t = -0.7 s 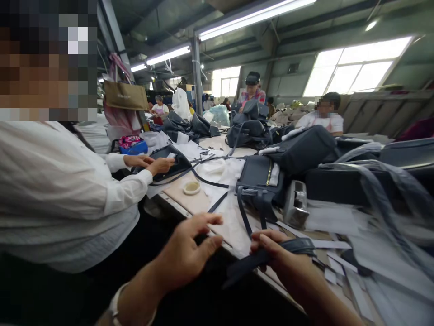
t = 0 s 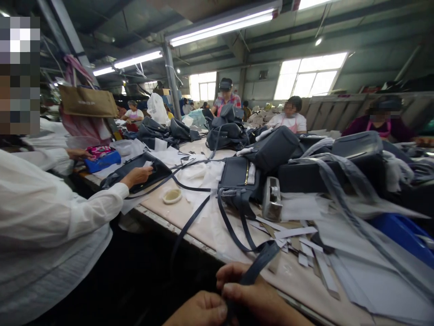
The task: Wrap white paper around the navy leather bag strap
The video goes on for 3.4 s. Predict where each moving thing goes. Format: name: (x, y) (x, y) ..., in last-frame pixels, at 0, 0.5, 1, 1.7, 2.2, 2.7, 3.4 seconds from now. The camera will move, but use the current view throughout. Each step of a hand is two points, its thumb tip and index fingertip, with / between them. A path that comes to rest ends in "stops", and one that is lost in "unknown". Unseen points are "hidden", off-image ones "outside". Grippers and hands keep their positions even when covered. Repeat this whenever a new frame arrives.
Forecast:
navy leather bag with long straps: (238, 184) (237, 185) (236, 189) (232, 192) (223, 198) (229, 195) (228, 196)
right hand: (228, 288)/(222, 277) (254, 290)/(242, 295) (213, 314)/outside (213, 280)/(205, 283) (190, 286)/(198, 297) (215, 237)/(223, 250) (222, 257)/(214, 251)

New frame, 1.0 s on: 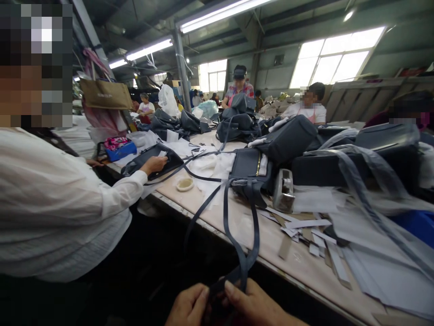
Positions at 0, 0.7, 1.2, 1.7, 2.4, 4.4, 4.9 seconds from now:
navy leather bag with long straps: (248, 177) (245, 180) (237, 183) (242, 182) (241, 183) hidden hidden
right hand: (227, 283)/(218, 301) (226, 256)/(217, 259) (207, 257)/(213, 268) (228, 219)/(235, 232) (234, 237)/(227, 232) unknown

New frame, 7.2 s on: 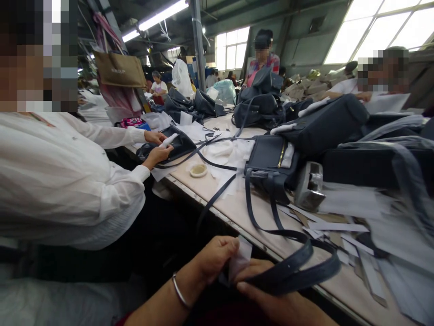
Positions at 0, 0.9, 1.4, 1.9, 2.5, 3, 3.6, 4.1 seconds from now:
translucent white paper sleeve: (239, 258) (223, 255) (239, 266) (241, 268) (240, 269) (241, 270) (244, 272) (243, 279)
left hand: (238, 241)/(239, 259) (229, 231)/(227, 241) (246, 256)/(241, 268) (250, 259)/(244, 271) (249, 260)/(244, 270) (252, 263)/(245, 273) (254, 264)/(250, 274) (251, 262)/(241, 275)
right hand: (242, 285)/(235, 293) (259, 280)/(253, 288) (284, 234)/(278, 235) (277, 236)/(270, 234) (275, 238)/(270, 235) (275, 241)/(268, 240) (262, 251)/(257, 248) (271, 233)/(267, 238)

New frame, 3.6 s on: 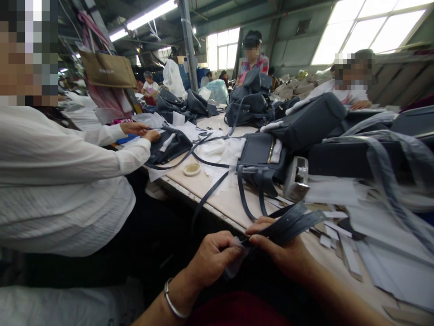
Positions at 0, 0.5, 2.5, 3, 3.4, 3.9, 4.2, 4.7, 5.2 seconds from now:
translucent white paper sleeve: (235, 258) (235, 265) hidden hidden hidden (259, 210) (253, 210) (251, 214) (266, 209)
translucent white paper sleeve: hidden hidden hidden (231, 173) (220, 222) (225, 249) (230, 247) (230, 253) (228, 258)
left hand: (244, 249)/(240, 260) (242, 249)/(233, 262) (231, 221)/(232, 225) (233, 182)/(233, 184) (216, 269)/(212, 270) (225, 246)/(221, 254) (228, 247)/(224, 252) (230, 248)/(226, 255) (233, 244)/(231, 255)
right hand: (250, 237)/(246, 235) (258, 221)/(256, 226) unknown

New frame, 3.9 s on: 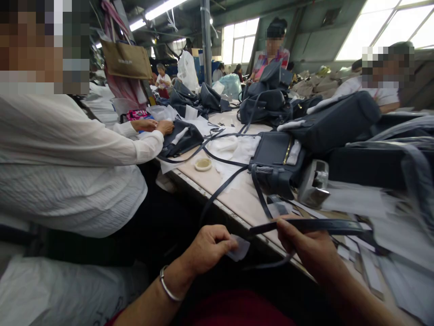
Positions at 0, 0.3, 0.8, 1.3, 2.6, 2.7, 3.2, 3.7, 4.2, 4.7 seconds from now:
navy leather bag with long straps: (275, 163) (275, 164) (276, 162) (279, 160) (284, 161) (285, 161) (283, 162) (285, 160) (288, 156) (297, 155)
translucent white paper sleeve: (278, 212) (271, 211) (268, 216) (286, 212) (259, 257) (258, 252) (251, 249) (253, 248) (249, 229) (246, 222)
translucent white paper sleeve: (238, 248) (243, 247) (243, 253) (240, 257) (247, 263) (252, 259) (243, 264) (246, 270) (239, 248) (238, 244)
left hand: (238, 244)/(233, 252) (242, 246)/(236, 251) (244, 248)/(239, 254) (246, 244)/(243, 254) (255, 238)/(259, 241) (255, 244)/(260, 251) (246, 251)/(253, 256) (245, 263)/(254, 269) (243, 231)/(249, 231) unknown
right hand: (275, 220)/(275, 234) (270, 225)/(269, 232) (266, 231)/(263, 235) (284, 222)/(280, 239) (270, 246)/(259, 233) (281, 228)/(264, 227) (253, 221)/(260, 236) (280, 195)/(266, 195) (260, 199)/(252, 211) (259, 197)/(263, 205)

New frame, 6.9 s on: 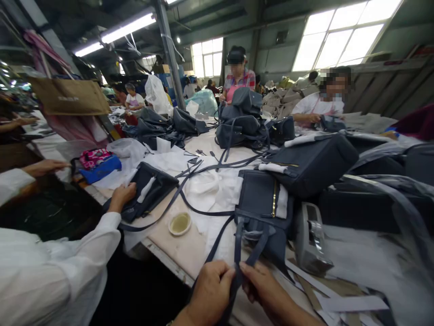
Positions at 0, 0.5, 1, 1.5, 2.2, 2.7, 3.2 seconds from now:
navy leather bag with long straps: (262, 213) (266, 207) (267, 205) stops
translucent white paper sleeve: (234, 272) (232, 259) (243, 241) (245, 225) (221, 260) hidden hidden
translucent white paper sleeve: (231, 294) (232, 276) (234, 273) (232, 263) (231, 258) (232, 270) (231, 272)
left hand: (230, 269)/(231, 285) (230, 257)/(230, 274) (239, 235)/(240, 247) (244, 225)/(242, 233) (250, 221)/(250, 223) (247, 221)/(247, 228) (248, 217)/(246, 221)
right hand: (240, 265)/(241, 281) (250, 233)/(237, 222) (249, 233)/(244, 233) (257, 234)/(248, 223) (259, 228)/(260, 232) (253, 219)/(247, 222) (252, 216)/(248, 219)

